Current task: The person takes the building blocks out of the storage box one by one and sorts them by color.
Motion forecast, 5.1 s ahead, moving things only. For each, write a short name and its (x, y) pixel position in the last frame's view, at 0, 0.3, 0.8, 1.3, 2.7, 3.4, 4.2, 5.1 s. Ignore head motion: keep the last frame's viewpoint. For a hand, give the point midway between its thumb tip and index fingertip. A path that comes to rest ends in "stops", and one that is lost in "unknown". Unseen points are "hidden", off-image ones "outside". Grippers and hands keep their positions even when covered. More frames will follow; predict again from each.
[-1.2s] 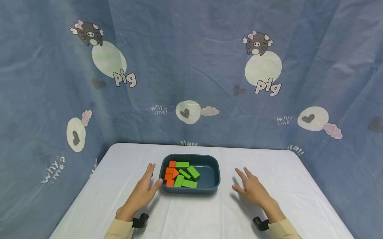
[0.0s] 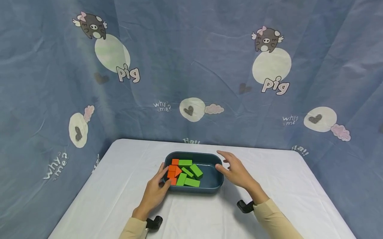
green rectangular block: (196, 171) (196, 171) (196, 171) (196, 171) (196, 171) (195, 171) (196, 170) (208, 156)
right hand: (210, 157) (203, 154) (194, 151) (190, 150) (186, 165) (189, 172) (191, 171) (203, 157)

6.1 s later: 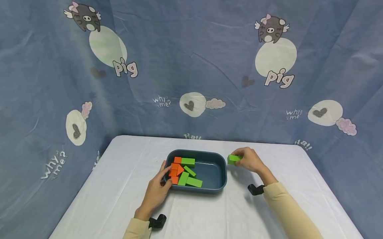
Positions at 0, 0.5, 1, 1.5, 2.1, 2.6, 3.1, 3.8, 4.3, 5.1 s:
green rectangular block: (234, 159) (234, 165) stops
right hand: (228, 160) (228, 166) (227, 167) (228, 160) (220, 145) (210, 141) (197, 141) (187, 148) (183, 154) (182, 161)

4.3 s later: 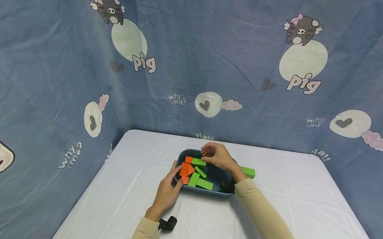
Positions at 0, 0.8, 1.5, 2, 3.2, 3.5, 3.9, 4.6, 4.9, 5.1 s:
green rectangular block: (199, 162) (199, 162) (202, 166) (202, 164) (224, 153) (237, 152) (252, 154) (272, 165) (274, 169) (274, 171)
right hand: (196, 154) (194, 161) (195, 166) (195, 165) (216, 153) (228, 152) (243, 154) (262, 164) (264, 168) (265, 171)

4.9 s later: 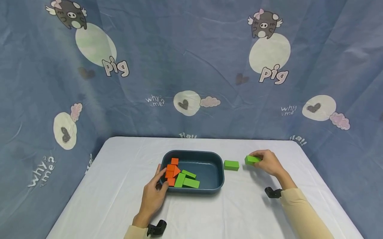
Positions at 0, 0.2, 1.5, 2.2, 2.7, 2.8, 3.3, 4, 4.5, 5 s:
green rectangular block: (253, 160) (253, 161) (250, 168) stops
right hand: (246, 160) (246, 162) (245, 161) (228, 143) (211, 139) (208, 139) (192, 142) (179, 148) (178, 158) (179, 165)

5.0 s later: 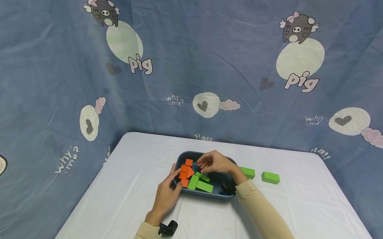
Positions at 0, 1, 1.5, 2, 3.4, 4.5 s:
thin green block: (202, 177) (203, 176) (204, 171) (206, 165) (265, 156) (296, 175)
right hand: (194, 167) (197, 176) (199, 172) (200, 166) (257, 155) (287, 175)

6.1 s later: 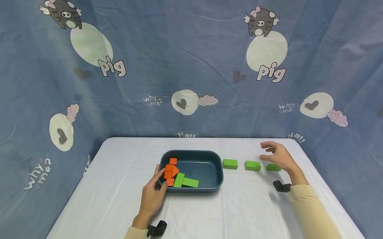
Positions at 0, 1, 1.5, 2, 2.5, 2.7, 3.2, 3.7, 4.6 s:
right hand: (253, 150) (220, 137) (204, 137) (191, 142) (182, 153) (180, 158) (177, 167) (180, 181) (187, 178)

